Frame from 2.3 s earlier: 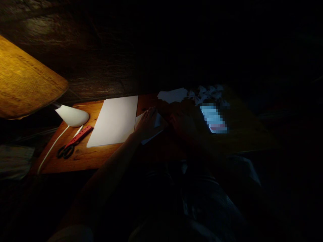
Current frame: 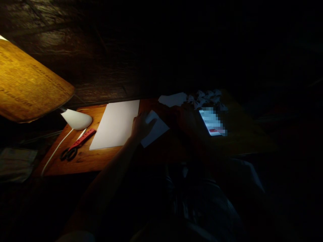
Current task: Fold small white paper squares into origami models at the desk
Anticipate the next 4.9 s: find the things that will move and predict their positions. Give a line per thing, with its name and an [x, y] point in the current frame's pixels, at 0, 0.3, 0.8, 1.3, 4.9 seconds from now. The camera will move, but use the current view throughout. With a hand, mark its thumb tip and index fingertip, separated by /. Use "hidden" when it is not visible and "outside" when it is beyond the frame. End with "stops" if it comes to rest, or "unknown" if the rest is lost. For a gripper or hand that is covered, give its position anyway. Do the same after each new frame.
narrow white paper strip: hidden [156, 117] [164, 124] [162, 112] [167, 100]
small knife: hidden [167, 97] [162, 99] hidden [185, 100]
left hand: [155, 119]/[151, 115] [152, 115]/[147, 113] [156, 118]/[157, 110] [149, 111]/[148, 108] [157, 108]/[155, 103]
right hand: [177, 112]/[174, 112] [169, 111]/[172, 113] [166, 119]/[170, 119] unknown

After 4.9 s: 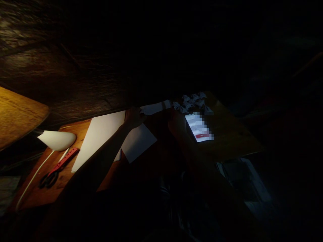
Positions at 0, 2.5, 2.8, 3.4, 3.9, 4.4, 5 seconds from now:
white paper square: [138, 143] [138, 143] [138, 143] [140, 141] [143, 135] [142, 134] [141, 132]
narrow white paper strip: [152, 109] [147, 105] stops
small knife: [169, 108] [153, 108] [151, 109] [149, 112] [149, 108] stops
left hand: [145, 117]/[142, 111] [140, 128]/[135, 124] [144, 135]/[137, 127] [143, 133]/[138, 125] [140, 122]/[136, 117] [141, 120]/[139, 125] [134, 118]/[135, 121]
right hand: [173, 117]/[170, 113] [163, 108]/[159, 108] [163, 109]/[157, 107] [155, 111]/[151, 110] [144, 121]/[144, 118] [145, 123]/[146, 121] [148, 120]/[151, 117]

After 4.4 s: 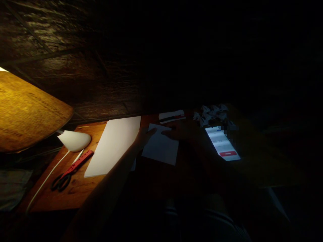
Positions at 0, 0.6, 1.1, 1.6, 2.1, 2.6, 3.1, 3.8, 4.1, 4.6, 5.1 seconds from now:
white paper square: [161, 145] [160, 142] [159, 135] [157, 130] [158, 134] [157, 134] [156, 130] [157, 130] [156, 130] [155, 131] [154, 133]
left hand: [158, 129]/[155, 133] [152, 126]/[152, 129] [153, 128]/[154, 129] [148, 124]/[153, 127] [150, 129]/[155, 129] [151, 129]/[155, 129] [149, 126]/[152, 124] [150, 127]/[154, 125] [150, 127]/[154, 125] [149, 126]/[153, 125] [148, 127]/[152, 126]
right hand: [164, 133]/[164, 131] [165, 129]/[168, 126] [169, 120]/[169, 125] [166, 125]/[171, 130] [164, 126]/[173, 132] [164, 127]/[172, 133] [164, 126]/[171, 134] [166, 127]/[169, 126] [169, 124]/[165, 119] [167, 127]/[159, 117] [162, 131]/[155, 123]

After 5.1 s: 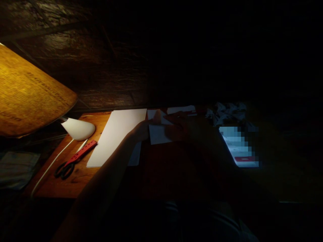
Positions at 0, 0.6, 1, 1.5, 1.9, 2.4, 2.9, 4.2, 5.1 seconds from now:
white paper square: [161, 128] [160, 128] [161, 128] [162, 126] [163, 126] [167, 126] [168, 126] [167, 120] [166, 121]
left hand: [156, 121]/[159, 120] [160, 130]/[161, 120] [161, 131]/[162, 121] [160, 126]/[159, 123] [158, 121]/[160, 117] [157, 123]/[159, 119] unknown
right hand: [170, 127]/[163, 117] [165, 131]/[159, 124] [165, 133]/[161, 116] [167, 129]/[164, 121] [172, 124]/[170, 114] [182, 122]/[174, 121] [182, 110]/[173, 113] [177, 121]/[177, 111] [177, 125]/[173, 118]

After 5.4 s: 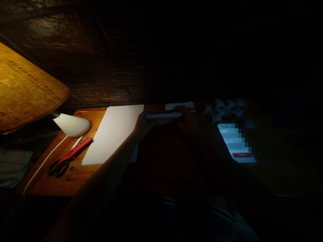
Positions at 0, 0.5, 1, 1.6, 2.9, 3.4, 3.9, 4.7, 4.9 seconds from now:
white paper square: [164, 118] [163, 116] [166, 114] [162, 133] stops
left hand: [157, 122]/[156, 113] [156, 121]/[153, 112] [161, 120]/[155, 112] [166, 128]/[163, 125] stops
right hand: [176, 122]/[173, 110] [173, 120]/[175, 107] [167, 118]/[172, 120] [164, 134]/[163, 133] unknown

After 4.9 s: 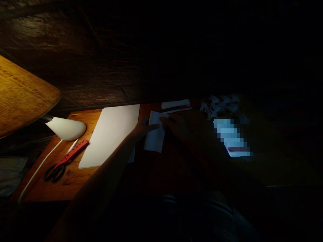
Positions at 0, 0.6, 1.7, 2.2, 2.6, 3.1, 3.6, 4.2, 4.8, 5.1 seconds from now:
white paper square: [156, 132] [156, 131] [156, 125] [160, 122] [161, 120] [163, 116] [162, 117] [161, 112] stops
left hand: [161, 126]/[158, 123] [160, 126]/[159, 123] [157, 118]/[155, 118] [156, 117]/[152, 121] [154, 117]/[147, 122] [157, 117]/[150, 123] [157, 118]/[150, 123] [159, 119]/[156, 120] [158, 118]/[155, 119] [157, 117]/[155, 118]
right hand: [159, 117]/[164, 125] [160, 117]/[164, 124] [158, 120]/[165, 126] [161, 116]/[171, 123] [161, 114]/[172, 122] [166, 113]/[173, 121] [166, 113]/[173, 120] [164, 114]/[170, 120] [162, 116]/[170, 122] [160, 116]/[168, 123]

